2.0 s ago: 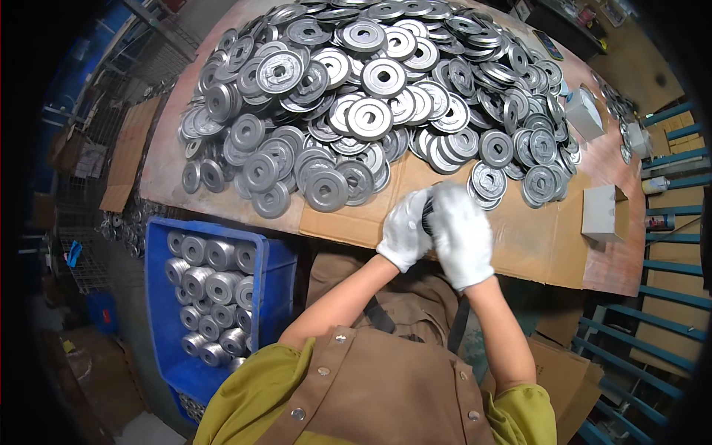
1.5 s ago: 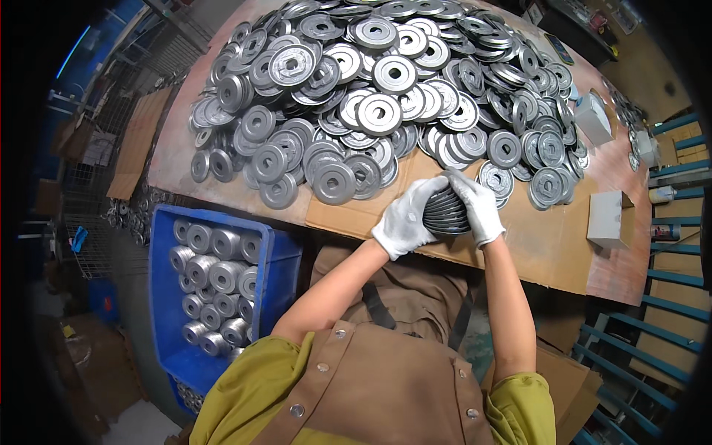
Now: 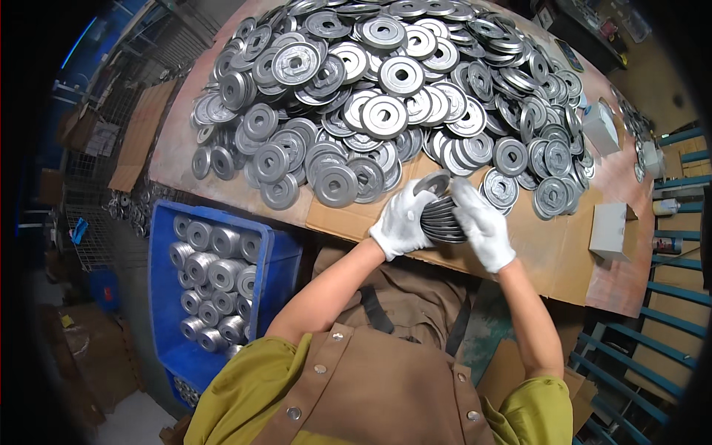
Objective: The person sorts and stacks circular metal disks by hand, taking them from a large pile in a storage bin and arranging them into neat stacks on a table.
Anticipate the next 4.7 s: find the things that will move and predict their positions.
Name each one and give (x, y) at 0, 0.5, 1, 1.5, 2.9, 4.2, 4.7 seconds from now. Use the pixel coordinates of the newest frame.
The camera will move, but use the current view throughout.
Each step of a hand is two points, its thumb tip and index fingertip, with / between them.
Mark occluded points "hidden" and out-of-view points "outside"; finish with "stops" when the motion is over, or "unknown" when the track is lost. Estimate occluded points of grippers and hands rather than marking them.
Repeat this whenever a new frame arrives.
stack of metal disks: (442, 215) (453, 217) (457, 214) (442, 212) (440, 223) (450, 216) (435, 228)
left hand: (445, 232)/(443, 190) (453, 233)/(459, 180) (453, 233)/(456, 177) (441, 233)/(437, 193) (450, 232)/(436, 193) (450, 235)/(437, 179) (438, 246)/(433, 200)
right hand: (451, 216)/(447, 189) (498, 205)/(488, 192) (484, 215)/(480, 199) (423, 250)/(412, 225) (450, 200)/(446, 187) (463, 190)/(459, 179) (450, 194)/(451, 179)

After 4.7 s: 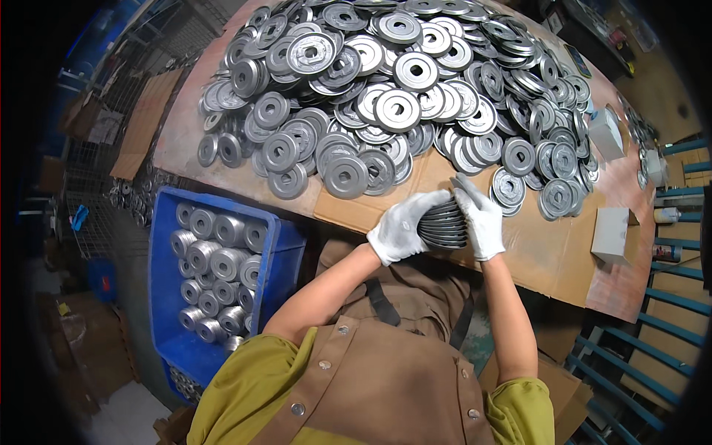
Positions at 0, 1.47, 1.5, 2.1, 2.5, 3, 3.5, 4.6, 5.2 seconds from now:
stack of metal disks: (443, 224) (442, 221) (438, 219) (462, 220) (450, 215) (435, 211) (457, 213) (442, 218) (461, 209)
left hand: (446, 241)/(442, 196) (441, 235)/(441, 196) (441, 235)/(441, 196) (455, 240)/(459, 175) (448, 235)/(447, 172) (437, 232)/(431, 192) (453, 231)/(456, 188) (443, 231)/(430, 174) (456, 231)/(456, 170)
right hand: (459, 191)/(460, 176) (461, 222)/(456, 198) (452, 223)/(446, 198) (501, 211)/(492, 196) (477, 221)/(475, 201) (427, 244)/(419, 217) (489, 203)/(484, 186) (459, 190)/(458, 176) (482, 188)/(477, 177)

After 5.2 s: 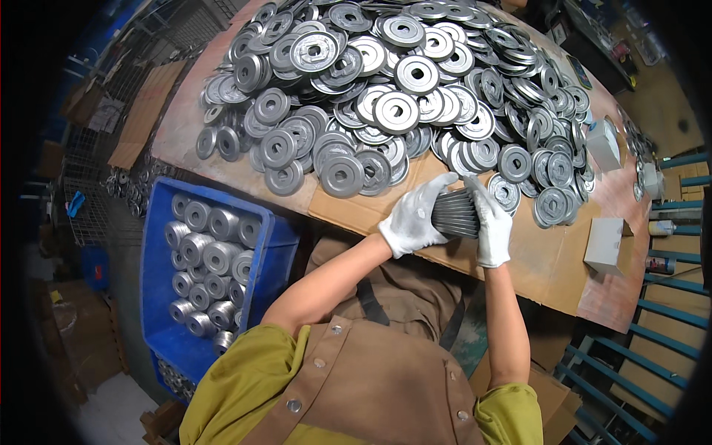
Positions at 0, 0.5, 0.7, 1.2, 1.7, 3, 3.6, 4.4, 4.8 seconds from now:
stack of metal disks: (455, 214) (447, 216) (442, 217) (447, 227) (441, 230) (431, 227) (473, 226) (436, 227) (437, 221)
left hand: (450, 235)/(452, 174) (445, 239)/(440, 184) (452, 230)/(448, 187) (454, 234)/(449, 200) (439, 249)/(447, 203) (432, 243)/(435, 207) (463, 247)/(468, 181) (436, 247)/(434, 193) (432, 243)/(435, 207)
right hand: (477, 194)/(473, 182) (472, 205)/(472, 189) (453, 209)/(460, 187) (455, 202)/(457, 186) (457, 197)/(450, 184) (434, 233)/(428, 210) (501, 208)/(493, 195) (465, 233)/(466, 210) (422, 258)/(415, 231)

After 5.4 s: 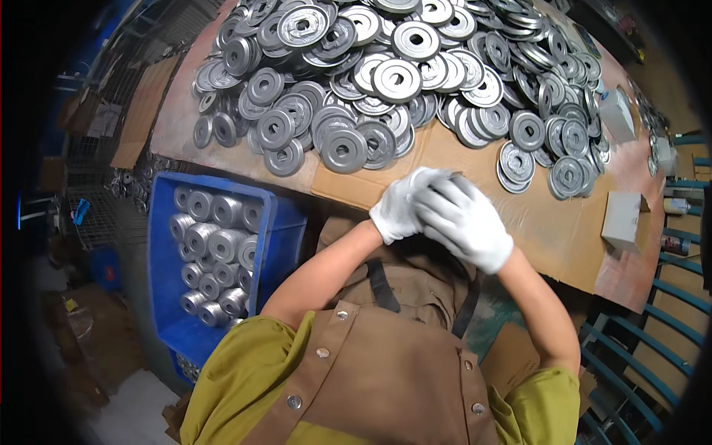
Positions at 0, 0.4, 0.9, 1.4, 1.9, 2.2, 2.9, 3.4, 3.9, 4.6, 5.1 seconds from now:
stack of metal disks: (445, 195) (441, 204) (442, 203) (432, 204) (442, 201) (448, 202) (444, 193) (433, 188) (442, 196) stops
left hand: (442, 214)/(445, 175) (448, 222)/(442, 176) (448, 218)/(441, 175) (443, 219)/(439, 177) (449, 217)/(442, 172) (451, 218)/(445, 175) (444, 212)/(444, 161) (436, 205)/(433, 167) (444, 207)/(434, 165) (436, 218)/(450, 178) (437, 208)/(448, 177)
right hand: (434, 233)/(425, 207) (479, 234)/(477, 203) (467, 234)/(459, 205) (438, 217)/(423, 186) (458, 209)/(452, 181) (480, 211)/(474, 185) (481, 184)/(470, 168) (424, 231)/(414, 206) (465, 217)/(464, 191) (459, 174)/(454, 161) (459, 175)/(455, 161)

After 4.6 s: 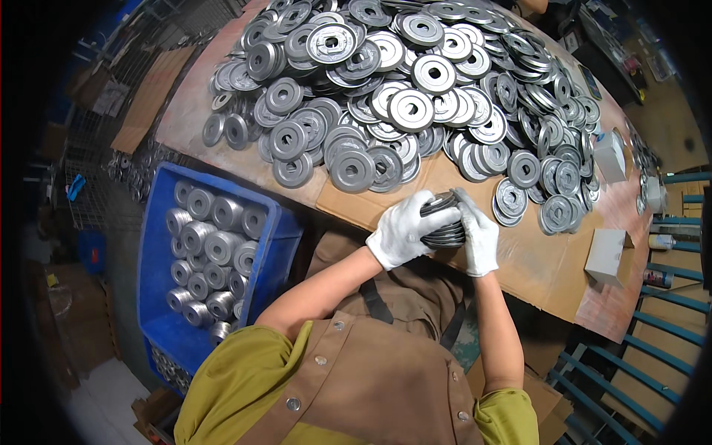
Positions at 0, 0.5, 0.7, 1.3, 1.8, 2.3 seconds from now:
stack of metal disks: (444, 221) (443, 220) (441, 220) (437, 208) (441, 205) (455, 224)
left hand: (435, 244)/(454, 208) (438, 234)/(453, 207) (433, 237)/(449, 213) (441, 234)/(447, 209) (443, 236)/(446, 203) (452, 245)/(455, 216)
right hand: (462, 205)/(458, 192) (462, 206)/(459, 192) (461, 207)/(458, 194) (436, 239)/(431, 216) (433, 244)/(426, 218) (465, 247)/(461, 222)

